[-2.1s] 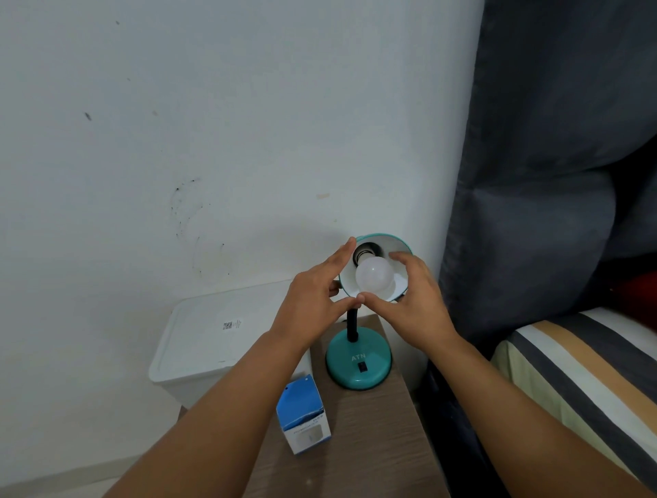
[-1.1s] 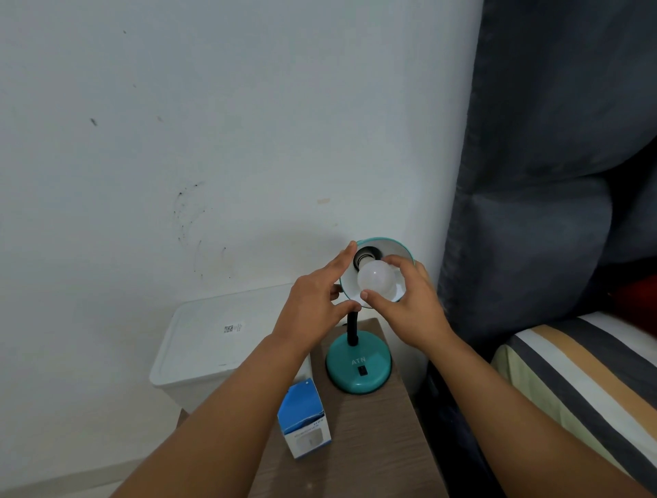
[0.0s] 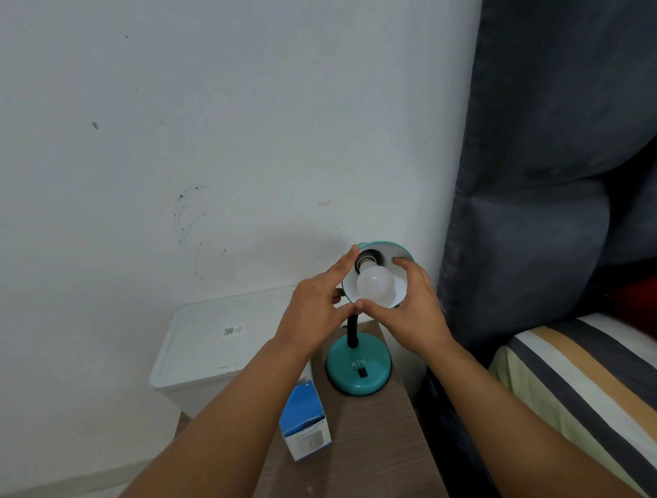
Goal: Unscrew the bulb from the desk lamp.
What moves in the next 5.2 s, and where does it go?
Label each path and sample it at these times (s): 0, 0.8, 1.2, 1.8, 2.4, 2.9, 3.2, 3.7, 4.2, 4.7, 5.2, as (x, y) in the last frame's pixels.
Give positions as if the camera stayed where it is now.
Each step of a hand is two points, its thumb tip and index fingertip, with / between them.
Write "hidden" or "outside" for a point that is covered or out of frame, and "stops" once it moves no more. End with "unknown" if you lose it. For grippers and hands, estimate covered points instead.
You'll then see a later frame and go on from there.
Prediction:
small white light bulb: (375, 281) (375, 282) (376, 282) (376, 281) (376, 280) (375, 279) (375, 280) (376, 281) (378, 286) (395, 285) (408, 400)
left hand: (362, 304)/(354, 246) (364, 305)/(354, 247) (363, 306)/(355, 246) (364, 303)/(354, 246) (363, 306)/(354, 245) (365, 305)/(353, 245) (364, 302)/(353, 245) (365, 302)/(352, 245) (361, 307)/(352, 247) (365, 316)/(340, 248) (377, 431)/(349, 371)
right hand: (360, 298)/(392, 256) (363, 302)/(393, 257) (363, 299)/(391, 259) (358, 300)/(391, 267) (366, 298)/(385, 263) (365, 297)/(385, 266) (360, 298)/(392, 266) (361, 297)/(393, 261) (367, 304)/(392, 263) (386, 310)/(412, 269) (402, 433)/(418, 380)

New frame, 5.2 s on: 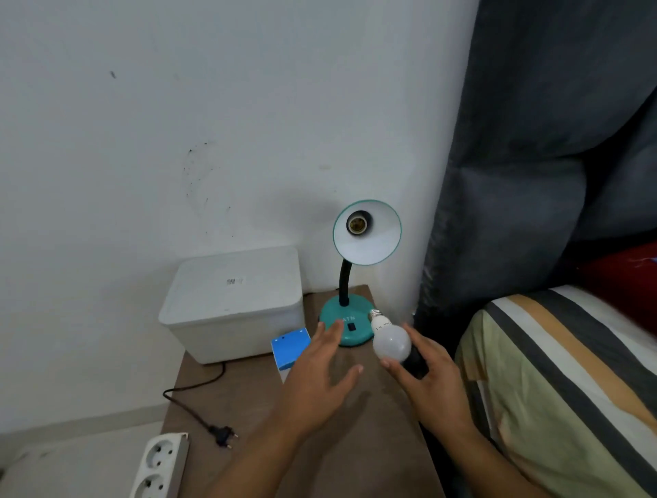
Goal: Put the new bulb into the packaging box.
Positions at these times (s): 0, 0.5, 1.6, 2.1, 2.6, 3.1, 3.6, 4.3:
small white light bulb: (390, 340) (373, 372) (369, 369) (337, 378) stops
left hand: (361, 362)/(340, 313) (363, 420)/(347, 372) (366, 426)/(351, 382) (361, 428)/(346, 384) (303, 407)/(270, 377) (293, 375)/(263, 340) (290, 366)/(261, 323) (293, 365)/(263, 315)
right hand: (383, 363)/(400, 323) (367, 389)/(380, 359) (362, 392)/(383, 354) (364, 396)/(387, 356) (334, 364)/(337, 338) (304, 350)/(304, 333) (298, 320)/(302, 314) (291, 349)/(300, 328)

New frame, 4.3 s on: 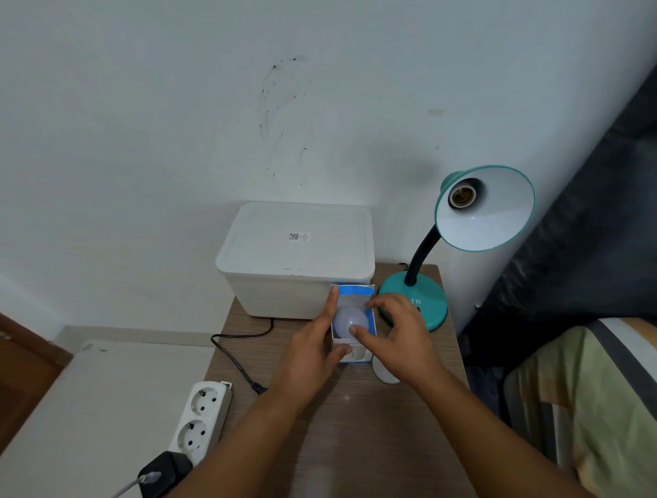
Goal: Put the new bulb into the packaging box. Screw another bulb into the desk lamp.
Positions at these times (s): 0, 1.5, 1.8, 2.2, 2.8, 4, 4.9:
larger white light bulb: (350, 321) (406, 315) (424, 320) (423, 291) (411, 305) (487, 324) (501, 222)
blue and white bulb box: (352, 334) (354, 329) (354, 330) (354, 332) (360, 338) (364, 343) (370, 339)
left hand: (350, 344)/(329, 284) (352, 344)/(336, 280) (349, 346)/(336, 286) (348, 345)/(336, 288) (352, 350)/(351, 303) (360, 349)/(353, 314) (454, 257)/(483, 159)
right hand: (352, 328)/(365, 305) (405, 317)/(419, 301) (424, 324)/(439, 307) (428, 297)/(441, 285) (414, 310)/(428, 296) (486, 340)/(512, 308) (480, 248)/(515, 203)

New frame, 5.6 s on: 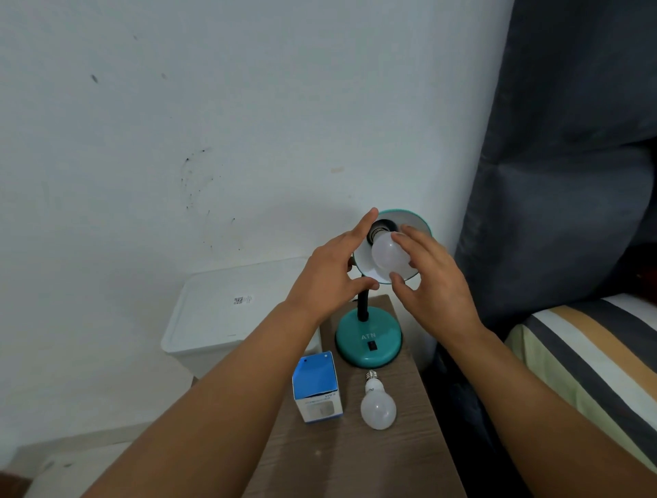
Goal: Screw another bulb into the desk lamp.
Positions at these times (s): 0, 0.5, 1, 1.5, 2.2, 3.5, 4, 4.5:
right hand: (389, 276)/(395, 234) (386, 273)/(401, 234) (377, 272)/(409, 237) (390, 282)/(397, 242) (382, 262)/(400, 233) (383, 264)/(413, 234) (381, 267)/(405, 227) (381, 268)/(399, 231)

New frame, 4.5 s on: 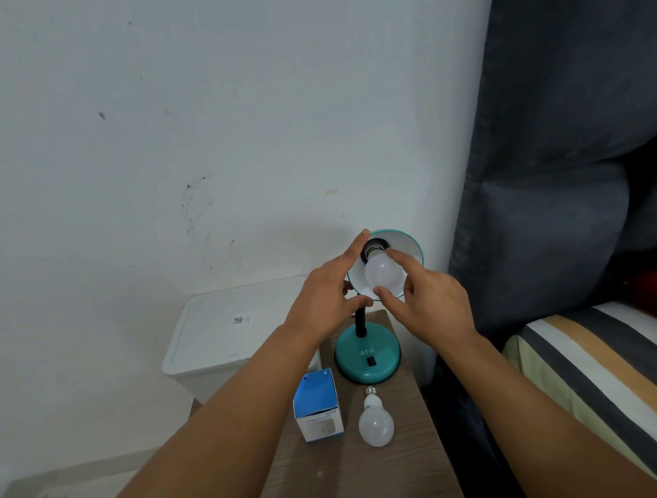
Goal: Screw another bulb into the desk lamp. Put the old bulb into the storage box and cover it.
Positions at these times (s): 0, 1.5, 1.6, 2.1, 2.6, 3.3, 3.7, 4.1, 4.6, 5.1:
left hand: (373, 298)/(364, 230) (375, 297)/(366, 228) (373, 297)/(366, 230) (376, 294)/(366, 229) (376, 297)/(366, 229) (369, 300)/(352, 226) (275, 347)/(261, 305) (213, 376)/(159, 331) (214, 365)/(177, 325) (209, 361)/(169, 316)
right hand: (376, 284)/(391, 248) (375, 284)/(395, 247) (378, 279)/(401, 251) (372, 288)/(399, 244) (376, 284)/(401, 256) (383, 298)/(409, 265) (340, 376)/(351, 340) (276, 365)/(305, 305) (259, 359)/(299, 294) (256, 351)/(298, 283)

